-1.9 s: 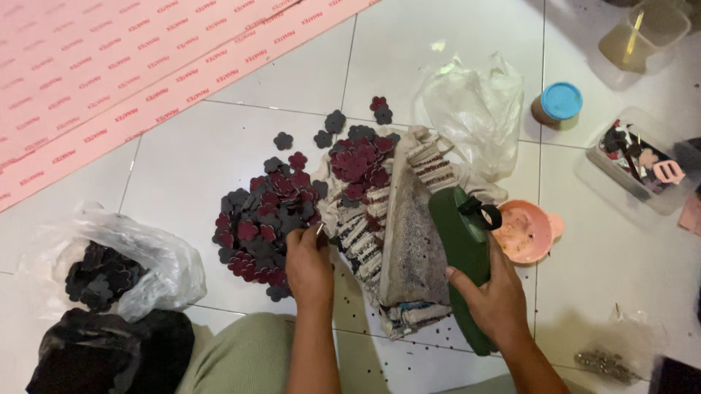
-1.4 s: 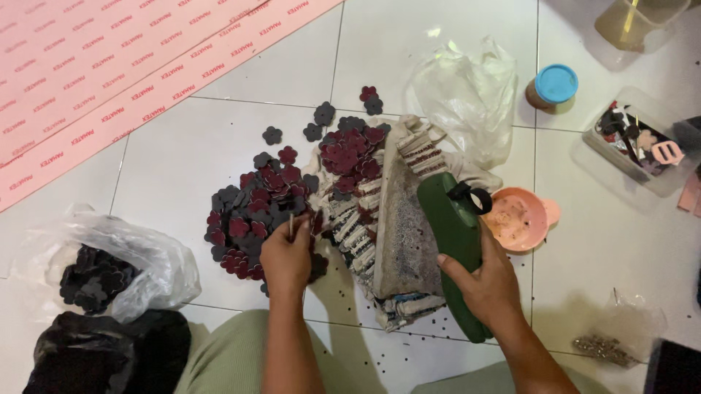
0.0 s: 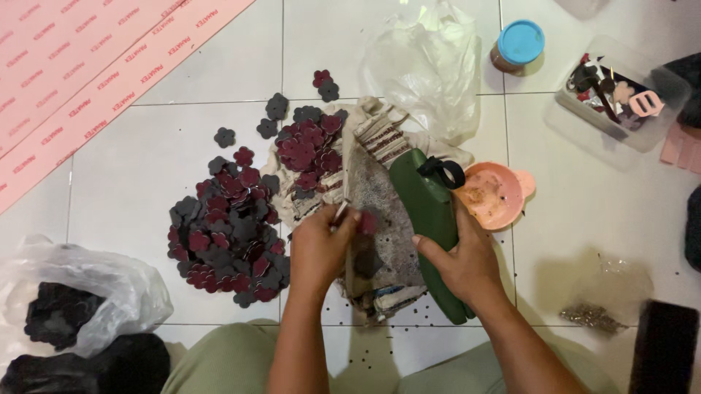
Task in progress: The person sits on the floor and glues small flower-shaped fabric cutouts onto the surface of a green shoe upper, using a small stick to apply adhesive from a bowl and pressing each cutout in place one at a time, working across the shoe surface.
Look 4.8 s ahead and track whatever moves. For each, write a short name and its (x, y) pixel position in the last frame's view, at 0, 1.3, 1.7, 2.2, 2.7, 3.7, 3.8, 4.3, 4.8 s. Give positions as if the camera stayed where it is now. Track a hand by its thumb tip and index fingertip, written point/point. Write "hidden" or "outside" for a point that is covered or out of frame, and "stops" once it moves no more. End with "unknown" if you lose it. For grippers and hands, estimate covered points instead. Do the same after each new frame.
green shoe last: (432, 228) (443, 221) (428, 227) (440, 220) (447, 217) (447, 218) (447, 219) (452, 219) (416, 223)
thin metal punch stick: (341, 211) (358, 225) (361, 229) (349, 187) (324, 188) (343, 187) (349, 185) (364, 186) hidden
maroon flower cutout: (368, 223) (379, 237) (378, 236) (369, 194) stops
left hand: (357, 220)/(353, 221) (369, 229)/(372, 233) (374, 229)/(375, 233) (360, 186)/(354, 187) (326, 189)/(320, 178) (352, 190)/(349, 172) (359, 194)/(358, 177) (369, 193)/(370, 176) (379, 199)/(386, 181)
right hand: (419, 241)/(448, 191) (456, 237)/(415, 231) (450, 256)/(420, 234) (457, 241)/(428, 228) (457, 234)/(426, 202) (459, 233)/(426, 205) (458, 231)/(425, 205) (447, 245)/(453, 215) (421, 263)/(449, 206)

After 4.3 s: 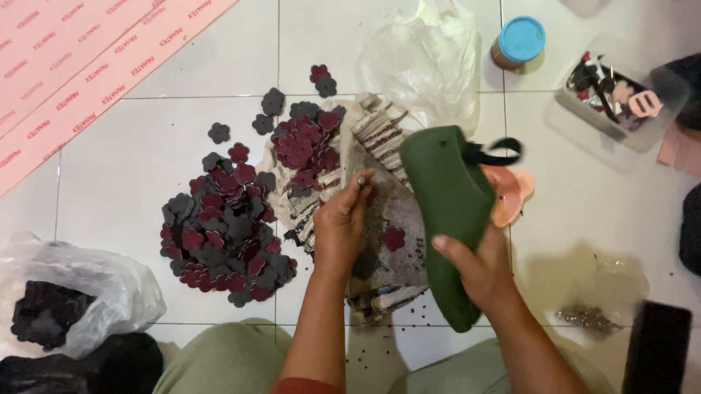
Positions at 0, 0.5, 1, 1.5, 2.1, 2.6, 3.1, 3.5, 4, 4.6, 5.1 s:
green shoe last: (449, 217) (413, 221) (436, 195) (465, 193) (429, 232) (464, 195) (452, 201) (450, 200) (448, 201) (441, 206) (557, 296)
thin metal punch stick: (360, 183) hidden hidden hidden (356, 182) (385, 227) (349, 213) (328, 208) (335, 208) (354, 210) hidden
maroon flower cutout: (392, 239) (392, 239) (392, 239) (392, 239) (392, 239) (396, 239) (365, 218) (369, 215) (369, 215) (369, 215) hidden
left hand: (366, 190)/(367, 173) (376, 196)/(383, 178) (386, 188)/(392, 167) (387, 189)/(388, 157) (337, 170)/(333, 156) (391, 242)/(382, 225) (367, 223)/(356, 219) (326, 210)/(328, 202) (338, 209)/(338, 202) (363, 214)/(360, 203) (379, 212)/(378, 193)
right hand: (444, 243)/(449, 212) (417, 261)/(446, 204) (426, 235)/(473, 185) (432, 246)/(479, 179) (421, 250)/(456, 204) (457, 209)/(463, 180) (445, 214)/(455, 178) (443, 211)/(449, 180) (439, 214)/(447, 184) (432, 221)/(448, 189) (424, 287)/(458, 227)

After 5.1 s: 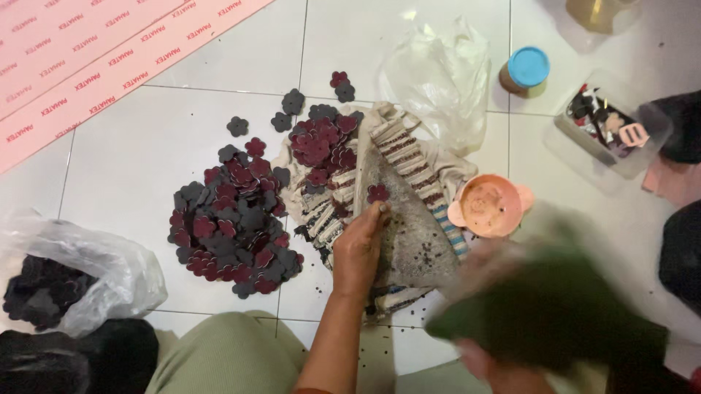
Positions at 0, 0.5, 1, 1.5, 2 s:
green shoe last: (553, 306) (609, 287) (550, 261) (435, 258) (453, 237)
left hand: (382, 219)/(383, 201) (390, 213)/(395, 189) (391, 215)/(397, 188) (383, 201)/(380, 186) (377, 220)/(366, 201)
right hand: (425, 293)/(463, 236) (436, 285)/(472, 226) (434, 285)/(459, 235) (428, 283)/(457, 222) (441, 258)/(464, 208)

